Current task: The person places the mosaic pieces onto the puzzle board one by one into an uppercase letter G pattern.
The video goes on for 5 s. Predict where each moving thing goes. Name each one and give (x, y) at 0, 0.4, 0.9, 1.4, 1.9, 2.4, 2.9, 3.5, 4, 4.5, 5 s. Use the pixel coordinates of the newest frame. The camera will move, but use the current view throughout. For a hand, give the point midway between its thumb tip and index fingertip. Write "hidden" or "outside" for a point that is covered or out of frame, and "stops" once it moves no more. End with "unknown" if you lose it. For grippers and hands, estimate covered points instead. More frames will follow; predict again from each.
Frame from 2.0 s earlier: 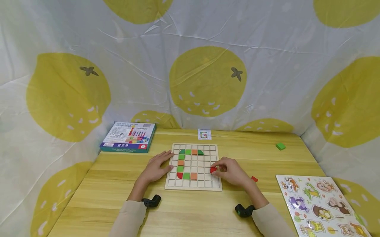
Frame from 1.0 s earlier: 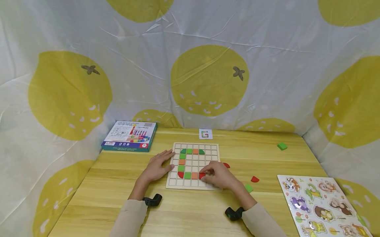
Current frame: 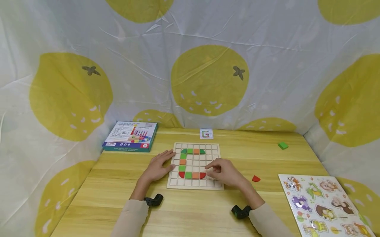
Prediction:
green square mosaic piece: (250, 188) (250, 188) (250, 188) (250, 188) (249, 188) (246, 183) (236, 173) (220, 166) (208, 166) (202, 168) (203, 169)
right hand: (203, 173) (217, 173) (236, 180) (247, 188) (246, 190) (244, 186) (234, 176) (217, 168) (205, 168) (200, 170) (200, 170)

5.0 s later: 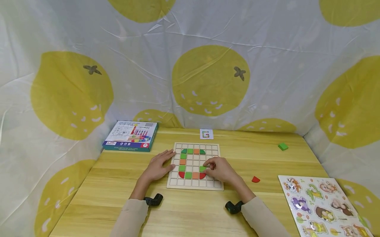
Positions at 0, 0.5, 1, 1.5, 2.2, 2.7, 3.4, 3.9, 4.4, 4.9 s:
red quarter-circle mosaic piece: (226, 165) (226, 165) (226, 165) (226, 165) (226, 165) (226, 163) (212, 160) (204, 161) stops
right hand: (200, 170) (200, 169) (212, 166) (228, 166) (222, 167) (221, 165) (207, 162) (198, 163) (197, 163) (201, 162)

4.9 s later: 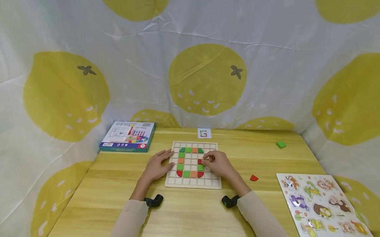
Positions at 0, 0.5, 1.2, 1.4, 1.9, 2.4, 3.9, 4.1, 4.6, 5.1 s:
red quarter-circle mosaic piece: (254, 178) (253, 178) (253, 178) (253, 178) (244, 173) (235, 170) (221, 158) (214, 157) (200, 158) (195, 160)
right hand: (199, 161) (222, 161) (245, 175) (248, 179) (241, 175) (232, 168) (217, 161) (212, 160) (196, 160) (191, 162)

